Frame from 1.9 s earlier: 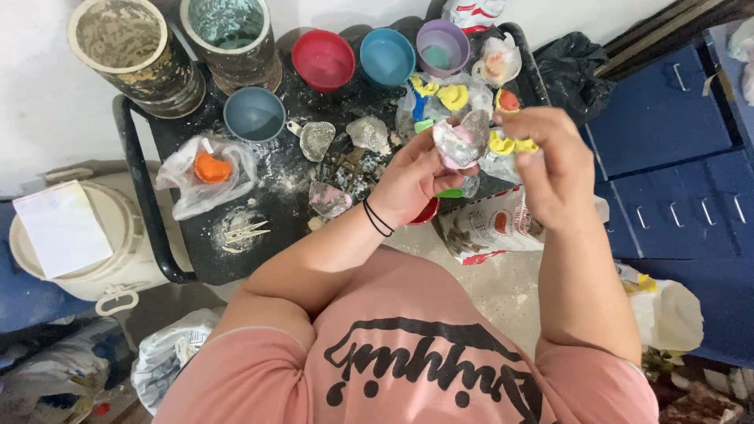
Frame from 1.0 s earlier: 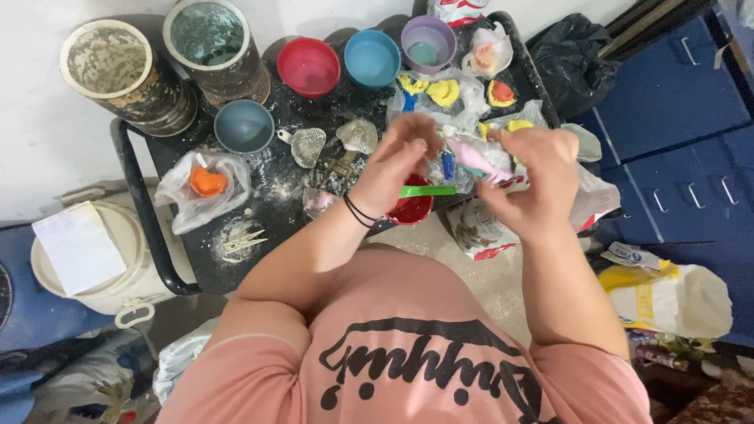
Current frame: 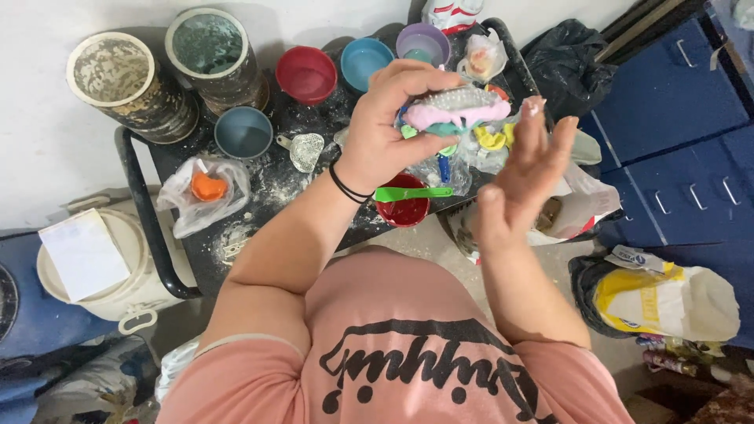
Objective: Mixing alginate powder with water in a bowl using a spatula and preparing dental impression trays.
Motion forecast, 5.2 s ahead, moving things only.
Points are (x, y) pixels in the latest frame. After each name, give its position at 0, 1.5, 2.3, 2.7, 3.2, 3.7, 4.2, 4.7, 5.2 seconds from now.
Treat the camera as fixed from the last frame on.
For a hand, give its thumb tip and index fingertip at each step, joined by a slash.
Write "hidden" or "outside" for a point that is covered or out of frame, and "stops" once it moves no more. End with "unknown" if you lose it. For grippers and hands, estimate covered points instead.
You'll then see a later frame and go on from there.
metal impression tray with pink alginate: (456, 112) (459, 104) (313, 111) (265, 171) (284, 178) (277, 185) stops
left hand: (459, 137)/(452, 84) (451, 104)/(463, 78) (317, 99)/(318, 91) (264, 169)/(276, 160) (270, 182)/(287, 169) (263, 203)/(278, 178) (270, 177)/(271, 146) (366, 181)/(393, 160) (350, 167)/(384, 145)
right hand: (487, 178)/(564, 122) (398, 217)/(477, 139) (439, 205)/(458, 149) (405, 226)/(408, 191) (416, 219)/(402, 201) (410, 216)/(401, 203) (436, 218)/(445, 195) (422, 228)/(416, 212) (435, 205)/(421, 188)

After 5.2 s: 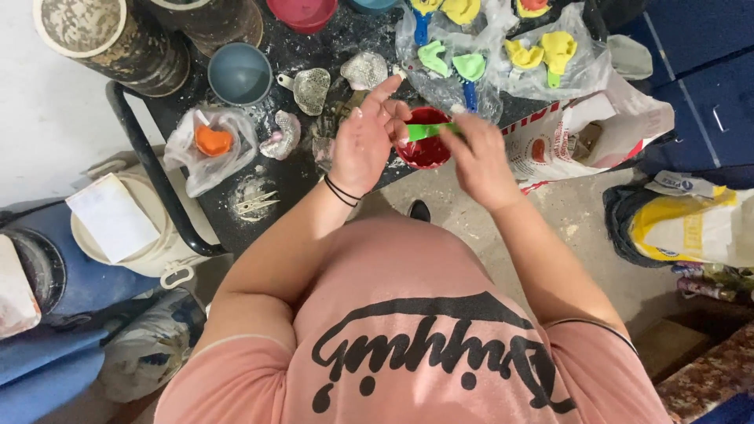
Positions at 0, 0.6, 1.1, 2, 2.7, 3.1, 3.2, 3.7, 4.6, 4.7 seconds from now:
green plastic spatula: (436, 128) (452, 131) (462, 140) (467, 150) (464, 154) (495, 141) (484, 141) (468, 142) (488, 131) (489, 130)
left hand: (358, 109)/(396, 79) (420, 193)/(418, 168) (416, 179)/(418, 125) (447, 183)/(450, 96) (448, 150)/(450, 91) (457, 166)/(444, 93) (455, 170)/(462, 118) (406, 143)/(422, 109) (407, 158)/(395, 145) (400, 160)/(391, 136)
right hand: (458, 145)/(441, 126) (460, 157)/(464, 152) (475, 159)/(474, 165) (481, 165)/(481, 164) (502, 188)/(481, 155) (503, 170)/(494, 156) (492, 167)/(482, 153) (479, 174)/(468, 153) (500, 163)/(495, 143) (498, 156)/(486, 150)

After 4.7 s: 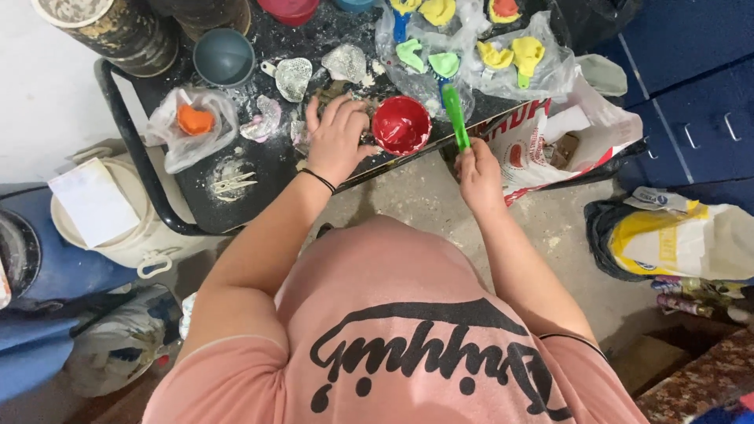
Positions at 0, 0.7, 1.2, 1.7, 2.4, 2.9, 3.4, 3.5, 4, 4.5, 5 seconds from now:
red mixing bowl: (401, 125) (401, 125) (401, 125) (422, 123) (565, 170) (698, 145) (740, 72) (740, 66) (734, 33) outside outside
green plastic spatula: (457, 120) (424, 138) (453, 120) (466, 119) (601, 144) (655, 140) (654, 112) (702, 83) (694, 71) (748, 85) (730, 111)
left hand: (377, 151)/(367, 126) (331, 97)/(376, 82) (364, 123)/(361, 106) (383, 101)/(410, 97) (575, 141)/(568, 132) (640, 130)/(674, 103) (708, 59)/(718, 51) (717, 49)/(727, 42) (724, 41)/(727, 20) outside outside
right hand: (468, 148)/(457, 143) (437, 147)/(429, 137) (452, 138)/(442, 141) (465, 145)/(463, 136) (617, 145)/(601, 139) (673, 181)/(667, 151) (673, 151)/(674, 121) (697, 130)/(699, 102) (699, 113)/(702, 79) (753, 105)/outside (738, 142)/(723, 127)

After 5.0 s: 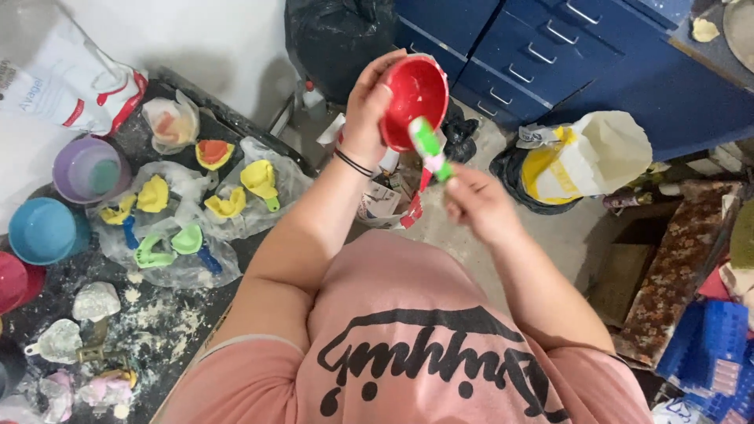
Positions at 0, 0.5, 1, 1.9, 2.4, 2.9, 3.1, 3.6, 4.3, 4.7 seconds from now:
red mixing bowl: (412, 101) (398, 120) (386, 132) (346, 114) (359, 157) (363, 189) (355, 173) (347, 126) (374, 140) (369, 145)
green plastic spatula: (431, 151) (439, 172) (452, 150) (422, 152) (378, 135) (388, 161) (398, 152) (408, 147) (393, 135) (406, 141)
left hand: (393, 91)/(406, 63) (388, 82)/(403, 84) (380, 101)/(386, 98) (305, 105)/(330, 85) (318, 122)/(352, 124) (353, 169)/(377, 150) (350, 142)/(372, 139) (317, 103)/(348, 91) (353, 104)/(367, 109) (375, 121)/(374, 111)
right hand: (452, 178)/(440, 163) (460, 172)/(453, 159) (478, 148)/(463, 139) (437, 172)/(432, 156) (416, 149)/(406, 125) (428, 143)/(415, 140) (430, 147)/(418, 141) (424, 159)/(422, 156) (428, 134)/(411, 127) (442, 144)/(436, 128)

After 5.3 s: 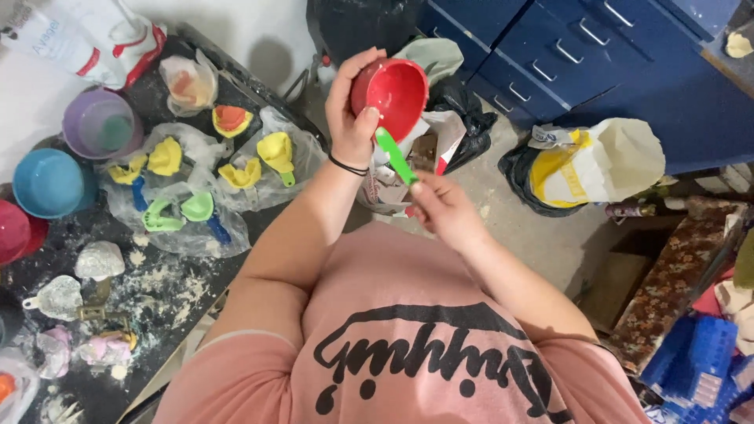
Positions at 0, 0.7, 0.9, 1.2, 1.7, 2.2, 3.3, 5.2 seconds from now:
red mixing bowl: (391, 99) (369, 171) (364, 183) (355, 208) (222, 294) (171, 277) (136, 301) (136, 301)
green plastic spatula: (398, 159) (429, 182) (453, 205) (455, 209) (260, 269) (189, 220) (177, 254) (177, 254)
left hand: (376, 106)/(374, 58) (343, 158)/(352, 150) (337, 174)/(346, 164) (323, 210)/(330, 193) (214, 332)/(183, 307) (167, 311)/(136, 298) (281, 201)/(288, 201) (172, 188)/(212, 159)
right hand: (416, 185)/(402, 189) (453, 208)/(438, 185) (483, 231)/(468, 222) (461, 230)/(459, 225) (256, 295)/(258, 289) (211, 243)/(204, 235) (248, 225)/(231, 185) (163, 279)/(136, 226)

